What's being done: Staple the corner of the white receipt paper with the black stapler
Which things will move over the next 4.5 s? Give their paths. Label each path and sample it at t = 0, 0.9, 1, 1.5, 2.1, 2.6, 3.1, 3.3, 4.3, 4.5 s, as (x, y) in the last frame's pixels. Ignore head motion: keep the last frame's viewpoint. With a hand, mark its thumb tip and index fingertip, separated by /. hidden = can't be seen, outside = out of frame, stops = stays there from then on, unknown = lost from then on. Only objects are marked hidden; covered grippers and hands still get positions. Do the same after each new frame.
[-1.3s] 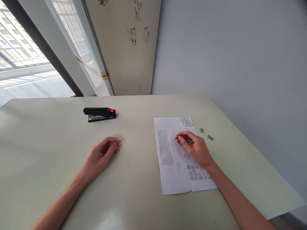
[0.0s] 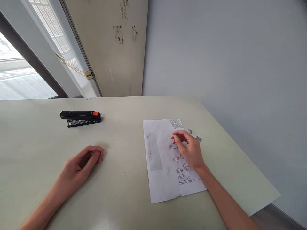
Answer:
white printed receipt paper: (170, 160) (170, 160) (170, 160) (161, 173) (125, 181) (94, 188) (71, 189) stops
small strip of metal staples: (190, 132) (190, 131) (187, 130) (156, 143) (78, 153) stops
left hand: (101, 155)/(102, 155) (101, 155)/(102, 155) (101, 155)/(103, 155) (100, 156)/(103, 157) (106, 162)/(108, 153) (83, 179)/(85, 153) (63, 173)/(57, 151) (53, 164)/(51, 151) (88, 118)/(83, 111) (87, 119)/(79, 115)
right hand: (176, 136)/(173, 137) (190, 131)/(189, 129) (188, 131)/(188, 129) (163, 147)/(165, 136) (159, 154)/(158, 155) (161, 151)/(161, 153) (161, 152)/(160, 156) stops

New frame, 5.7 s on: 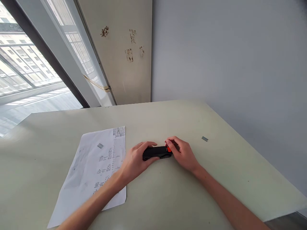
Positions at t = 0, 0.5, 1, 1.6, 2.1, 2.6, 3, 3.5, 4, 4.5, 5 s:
small strip of metal staples: (100, 146) (100, 146) (100, 146) (100, 146) (100, 146) (100, 147) (113, 152) (123, 156) (131, 160) stops
left hand: (157, 157)/(155, 147) (143, 162)/(142, 158) (142, 161)/(141, 159) (128, 160)/(131, 160) (97, 149)/(102, 142) (100, 149)/(101, 150) (112, 154)/(116, 153) (120, 157)/(124, 155) (129, 161)/(132, 159) (130, 162)/(132, 159) (127, 165)/(129, 162)
right hand: (168, 141)/(166, 146) (166, 144)/(163, 149) (166, 145)/(162, 146) (158, 157)/(158, 153) stops

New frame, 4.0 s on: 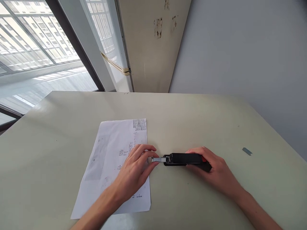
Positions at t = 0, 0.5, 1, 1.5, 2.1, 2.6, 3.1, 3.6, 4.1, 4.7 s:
black stapler with orange button: (188, 160) (188, 160) (188, 159) (185, 176) (183, 180) (185, 169) (190, 160) (189, 161) (178, 161) (177, 161)
white printed receipt paper: (118, 164) (118, 164) (118, 164) (118, 164) (118, 164) (116, 164) (126, 195) (135, 204) (145, 202) (152, 204)
left hand: (155, 161)/(158, 159) (155, 161)/(158, 159) (152, 164)/(154, 161) (166, 186)/(162, 178) (169, 185)/(162, 174) (125, 120)/(122, 119) (143, 137)/(135, 143) (152, 157)/(151, 145) (159, 178)/(158, 154) (164, 180)/(162, 156)
right hand: (189, 163)/(188, 157) (190, 162)/(188, 157) (189, 163)/(188, 157) (187, 178)/(185, 170) (183, 182)/(181, 176) (186, 173)/(185, 166) (190, 166)/(190, 157) (191, 166)/(184, 151) (171, 146)/(166, 137) (166, 146)/(166, 140)

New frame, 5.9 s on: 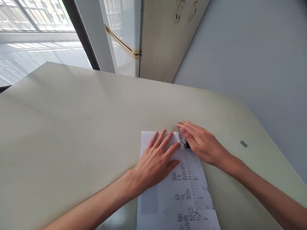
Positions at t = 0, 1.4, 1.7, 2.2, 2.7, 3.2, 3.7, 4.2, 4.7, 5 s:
black stapler with orange button: (188, 144) (187, 145) (186, 146) (213, 144) (194, 144) (197, 139) (198, 136) (211, 126) (231, 123) (232, 124)
white printed receipt paper: (173, 180) (172, 180) (172, 180) (172, 179) (168, 177) (136, 164) (133, 155) (161, 150) (206, 142) (215, 144)
left hand: (178, 161)/(180, 146) (178, 161)/(180, 147) (177, 161)/(181, 146) (176, 160)/(180, 143) (174, 158)/(175, 142) (145, 150)/(149, 130) (135, 147)/(138, 127) (163, 141)/(163, 124) (209, 135)/(213, 118) (211, 134)/(222, 117)
right hand: (182, 130)/(176, 127) (181, 131)/(176, 126) (179, 132)/(175, 127) (174, 134)/(171, 124) (197, 142)/(188, 134) (198, 142)/(196, 135) (199, 139)/(197, 133) (217, 127)/(212, 124) (239, 125)/(227, 121) (241, 124)/(223, 120)

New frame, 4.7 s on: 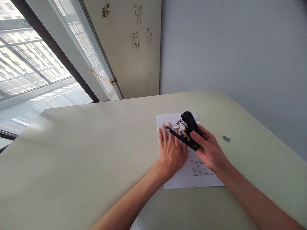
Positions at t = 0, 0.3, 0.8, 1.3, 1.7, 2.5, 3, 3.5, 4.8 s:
black stapler with orange button: (187, 131) (189, 131) (186, 135) (163, 154) (141, 161) (139, 158) (137, 158) (137, 158) (140, 161)
white printed receipt paper: (185, 150) (192, 152) (189, 151) stops
small strip of metal staples: hidden hidden hidden hidden hidden hidden hidden (111, 164) (124, 174)
left hand: (184, 143)/(182, 125) (185, 142)/(188, 123) (159, 141)/(162, 140) (152, 160)/(153, 155) (133, 166)/(131, 166) (130, 164)/(124, 164) (85, 143)/(98, 133) (90, 139)/(102, 140) (110, 143)/(121, 142)
right hand: (191, 133)/(186, 129) (193, 131)/(183, 128) (192, 135)/(184, 135) (164, 158)/(164, 151) (142, 167)/(142, 158) (150, 148)/(142, 147) (150, 148)/(142, 146) (151, 149)/(142, 147) (144, 150)/(136, 150)

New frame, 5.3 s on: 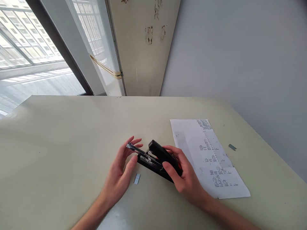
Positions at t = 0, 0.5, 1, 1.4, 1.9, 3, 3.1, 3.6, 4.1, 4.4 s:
black stapler with orange button: (160, 161) (157, 161) (154, 161) (155, 158) (114, 133) (109, 131) (109, 131) (111, 122) (110, 123) (110, 125)
small strip of metal staples: (137, 179) (137, 179) (137, 179) (137, 179) (138, 179) (151, 180) (172, 160) (238, 136) (234, 139) (234, 140)
left hand: (133, 154)/(134, 137) (151, 168)/(149, 156) (145, 161)/(145, 159) (143, 157)/(143, 154) (107, 136)/(104, 134) (115, 138)/(95, 131) (114, 137)/(96, 130) (115, 127)/(100, 124) (111, 129)/(99, 125) (111, 130)/(100, 127)
right hand: (165, 162)/(162, 150) (162, 168)/(158, 154) (160, 168)/(155, 157) (161, 171)/(156, 161) (147, 199)/(139, 187) (156, 181)/(151, 182) (179, 165)/(172, 161) (243, 138)/(240, 137) (242, 140)/(236, 139) (239, 146)/(239, 143)

